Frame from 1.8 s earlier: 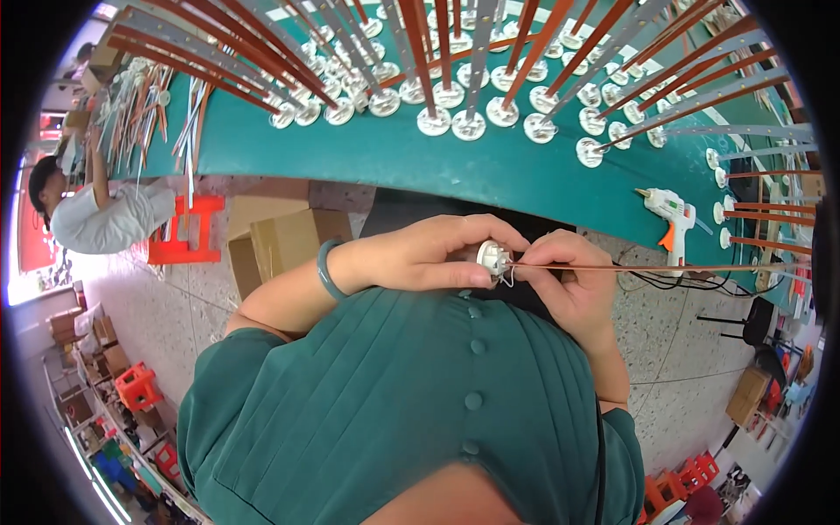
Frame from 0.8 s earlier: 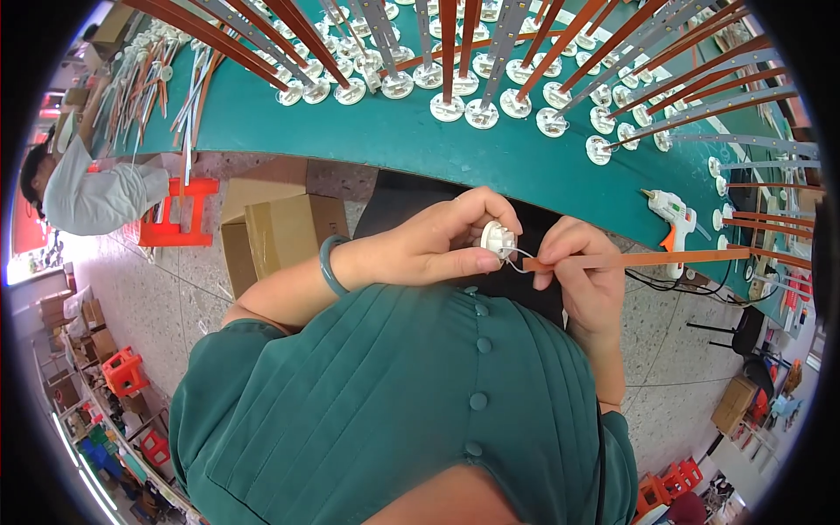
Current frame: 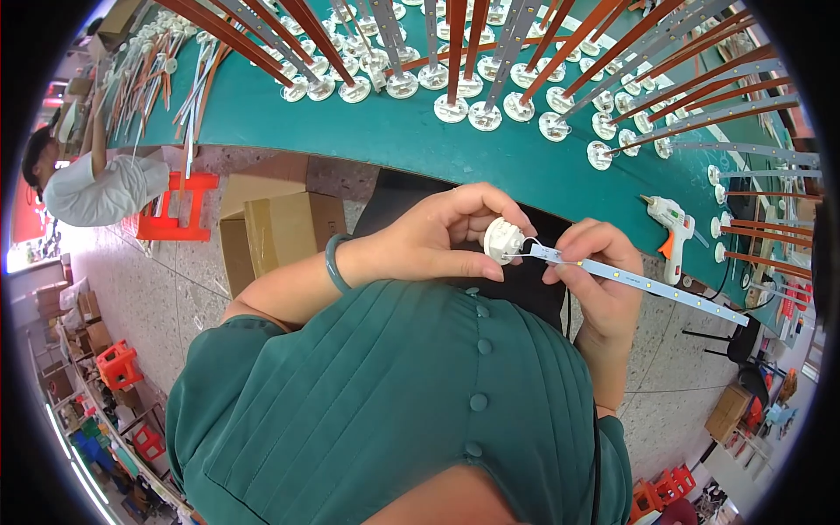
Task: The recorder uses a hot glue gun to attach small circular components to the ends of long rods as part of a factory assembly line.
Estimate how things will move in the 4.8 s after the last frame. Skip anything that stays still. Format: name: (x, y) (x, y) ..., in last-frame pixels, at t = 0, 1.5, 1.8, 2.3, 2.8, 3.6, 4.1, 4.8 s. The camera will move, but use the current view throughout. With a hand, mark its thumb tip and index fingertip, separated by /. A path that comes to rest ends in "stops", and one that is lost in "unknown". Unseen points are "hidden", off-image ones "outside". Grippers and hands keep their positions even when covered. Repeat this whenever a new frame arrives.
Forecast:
LED strip with round white base: (623, 277) (620, 276) (636, 265) (631, 270) (642, 253) (644, 264) (627, 265) (687, 239)
left hand: (496, 275)/(523, 224) (497, 244)/(524, 215) (497, 242)/(525, 216) (493, 226)/(528, 224) (492, 212)/(528, 228) (497, 213)/(520, 228) (495, 213)/(514, 229) (537, 219)/(561, 184)
right hand: (557, 269)/(568, 257) (553, 253)/(573, 242) (554, 252)/(575, 243) (553, 247)/(569, 241) (550, 248)/(566, 239) (542, 242)/(556, 236) (532, 238)/(546, 237) (509, 202)/(523, 181)

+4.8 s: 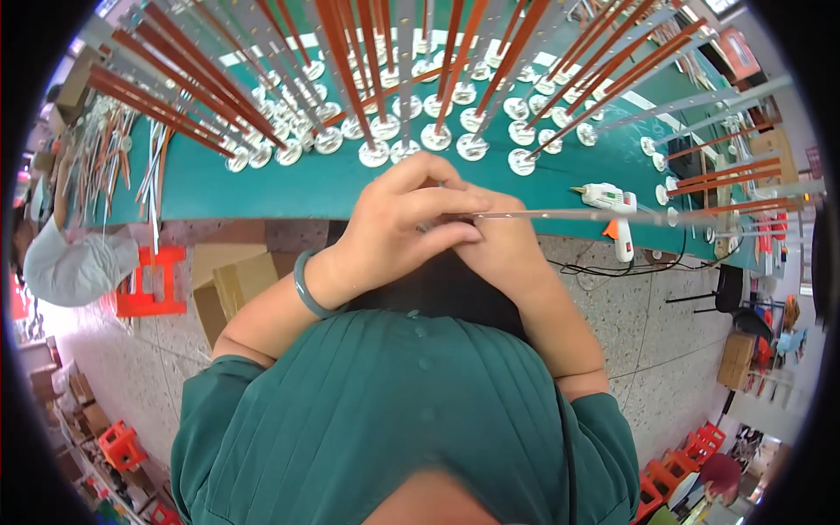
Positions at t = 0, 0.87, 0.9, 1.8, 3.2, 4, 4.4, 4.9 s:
white hot glue gun: (612, 202) (607, 242) (596, 239) (490, 195) (478, 208) (482, 202) (501, 208) (480, 202)
LED strip with round white base: (617, 215) (369, 75) (367, 78) (360, 103) (395, 91) (402, 88) (319, 112) (432, 75)
left hand: (463, 236)/(475, 200) (400, 187)/(398, 176) (400, 189)/(399, 178) (434, 194)/(426, 191) (412, 180)/(410, 169) (410, 182)/(410, 175) (392, 184)/(404, 176) (407, 176)/(419, 162)
right hand: (439, 226)/(449, 204) (581, 254)/(587, 233) (572, 260)/(571, 237) (444, 226)/(468, 181) (469, 228)/(479, 224) (475, 217)/(474, 209) (493, 226)/(489, 205) (471, 220)/(469, 200)

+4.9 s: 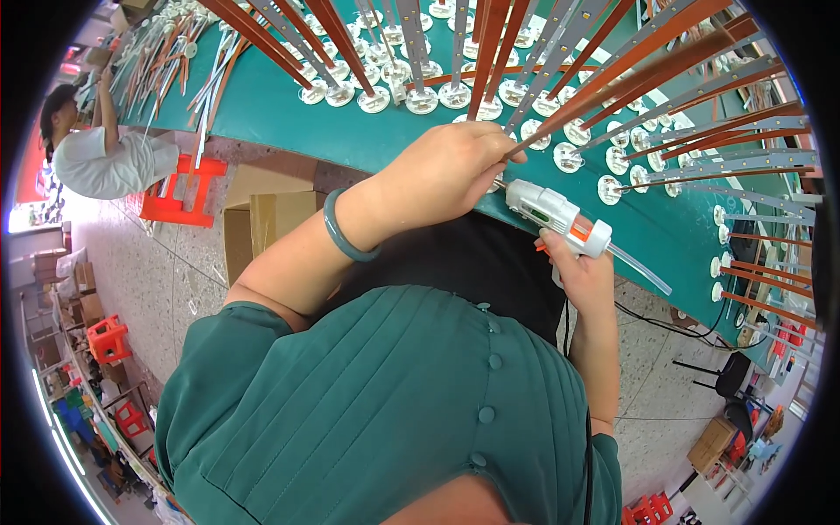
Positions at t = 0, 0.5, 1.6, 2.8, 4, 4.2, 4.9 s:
white hot glue gun: (558, 217) (557, 212) (601, 220) (601, 220) (592, 215) (596, 221) (551, 220)
LED strip with round white base: (597, 89) (592, 73) (463, 36) (775, 249) (766, 246) stops
LED strip with round white base: hidden hidden hidden hidden (136, 78) (138, 126) (532, 35)
left hand: (500, 168)/(516, 158) (499, 165)/(514, 156) (495, 194)/(506, 182) (495, 231)/(516, 207) (138, 91)/(144, 64) (143, 128)/(151, 120) (459, 158)/(458, 143)
right hand: (545, 233)/(547, 210) (546, 227)/(544, 219) (535, 248)/(546, 203) (723, 243)/(721, 251) (594, 251)/(620, 240) (601, 256)/(622, 236) (541, 255)/(540, 226)

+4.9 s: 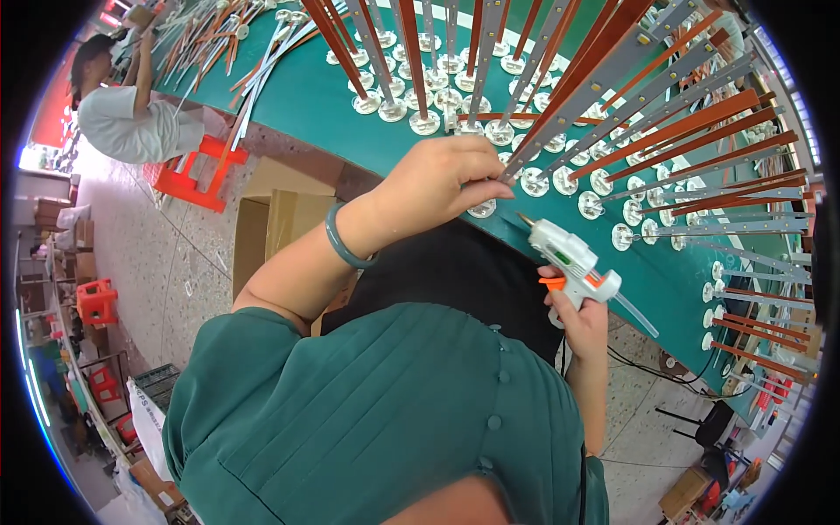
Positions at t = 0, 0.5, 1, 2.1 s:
white hot glue gun: (572, 260) (542, 243) stops
LED strip with round white base: (584, 94) (595, 120) (595, 115) (557, 103)
right hand: (555, 290)/(557, 264) (528, 271)/(537, 263) (528, 265)/(537, 255) (534, 270)/(537, 256)

